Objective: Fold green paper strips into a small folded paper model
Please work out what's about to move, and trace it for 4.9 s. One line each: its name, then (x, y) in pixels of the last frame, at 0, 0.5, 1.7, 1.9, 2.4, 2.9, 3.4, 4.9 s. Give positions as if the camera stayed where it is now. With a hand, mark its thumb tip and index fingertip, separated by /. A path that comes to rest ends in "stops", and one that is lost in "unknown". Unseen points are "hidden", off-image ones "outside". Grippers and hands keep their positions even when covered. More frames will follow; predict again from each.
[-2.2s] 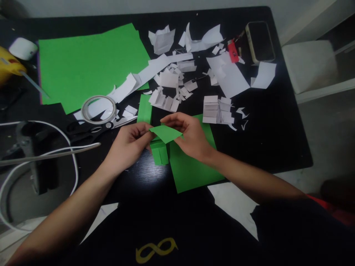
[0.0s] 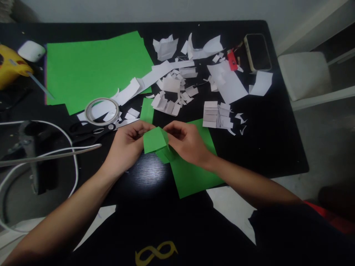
folded green paper model: (159, 143) (161, 143) (163, 141) (163, 141) (163, 141) (162, 141) (166, 141) (166, 134)
left hand: (159, 136)/(158, 134) (158, 134)/(159, 138) (157, 133)/(159, 137) (156, 132)/(158, 139) (159, 133)/(158, 138) (162, 133)/(157, 138) (160, 135)/(161, 137) (151, 130)/(156, 116)
right hand: (155, 135)/(162, 137) (156, 132)/(164, 137) (159, 128)/(165, 135) (159, 126)/(165, 135) (159, 126)/(164, 134) (158, 129)/(164, 134) (159, 135)/(162, 130) (163, 133)/(173, 139)

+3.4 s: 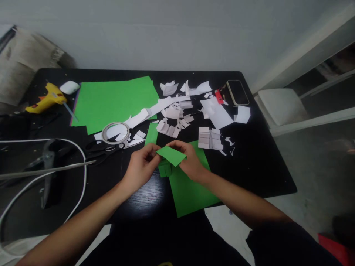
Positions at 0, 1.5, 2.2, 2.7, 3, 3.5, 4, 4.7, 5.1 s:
folded green paper model: (168, 159) (168, 153) (172, 160) (170, 162) (167, 159) (166, 158) (166, 156) (164, 153) (162, 150)
left hand: (163, 154)/(163, 156) (156, 150)/(161, 138) (152, 145)/(158, 141) (148, 147)/(153, 151) (146, 147)/(149, 153) (154, 152)/(158, 147) (147, 147)/(153, 151) (154, 148)/(158, 150) (153, 147)/(159, 144)
right hand: (162, 154)/(164, 150) (165, 152)/(173, 157) (168, 155)/(175, 153) (166, 158)/(164, 156) (162, 158)/(164, 155) (161, 162)/(162, 153) (161, 153)/(162, 150) (159, 159)/(161, 149) (160, 157)/(163, 146)

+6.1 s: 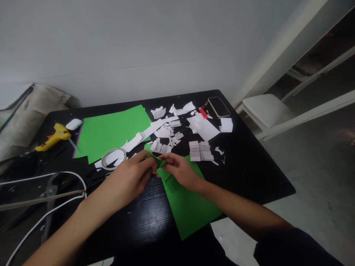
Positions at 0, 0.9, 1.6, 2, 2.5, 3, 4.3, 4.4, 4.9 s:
folded green paper model: (163, 170) (167, 163) (160, 171) (159, 170) (161, 175) (161, 174) (162, 174) stops
left hand: (149, 169)/(155, 172) (153, 165)/(144, 165) (158, 166)/(157, 167) (158, 167)/(156, 166) (158, 168)/(155, 164) stops

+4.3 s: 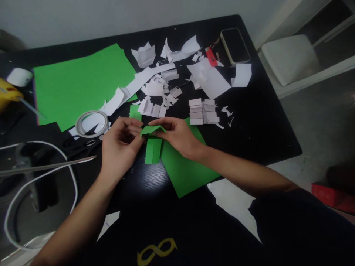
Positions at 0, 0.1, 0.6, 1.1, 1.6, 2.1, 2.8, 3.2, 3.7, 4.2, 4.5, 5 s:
left hand: (147, 132)/(143, 126) (148, 133)/(142, 127) (150, 132)/(143, 127) (152, 136)/(150, 139) (150, 134)/(147, 134) (146, 132)/(145, 137) (146, 132)/(143, 141) stops

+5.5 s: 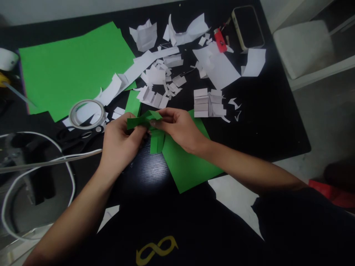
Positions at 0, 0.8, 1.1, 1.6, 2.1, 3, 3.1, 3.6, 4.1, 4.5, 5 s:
folded green paper model: (153, 128) (155, 128) (154, 129) (151, 129) (149, 129) (152, 125) (154, 120) (157, 126) (158, 126) (158, 127) (155, 130)
left hand: (145, 125)/(144, 132) (152, 127)/(146, 122) (147, 123)/(147, 125) (143, 123)/(142, 127) (145, 121)/(145, 129) (145, 122)/(143, 121) (144, 123)/(140, 119) (151, 126)/(150, 127) stops
right hand: (144, 123)/(150, 118) (147, 120)/(154, 116) (147, 121)/(154, 117) (147, 126)/(152, 119) (148, 127)/(150, 119) (148, 120)/(154, 113) (149, 119)/(154, 111) (150, 117)/(158, 117) (149, 119)/(155, 115) (149, 117)/(156, 112) (147, 120)/(155, 114)

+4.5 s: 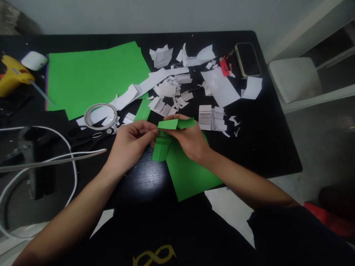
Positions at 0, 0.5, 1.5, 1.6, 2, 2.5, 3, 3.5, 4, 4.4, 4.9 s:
folded green paper model: (166, 134) (163, 137) (157, 144) (157, 144) (152, 147) (155, 146) (146, 121) (147, 112) (161, 114) (161, 115) (157, 115)
left hand: (159, 131)/(160, 132) (160, 132)/(158, 133) (153, 131)/(155, 133) (151, 129)/(155, 131) (155, 128)/(150, 138) (155, 129)/(151, 138) (147, 139)/(151, 142) (139, 127)/(132, 115) (161, 131)/(157, 138) (161, 131)/(159, 136) (158, 129)/(155, 137)
right hand: (160, 125)/(165, 121) (158, 127)/(165, 123) (159, 127)/(160, 125) (158, 129)/(160, 125) (155, 132)/(157, 133) (156, 132)/(158, 134) (164, 128)/(164, 117) (155, 129)/(156, 118) (161, 131)/(165, 128) (161, 132)/(164, 129) (163, 129)/(168, 126)

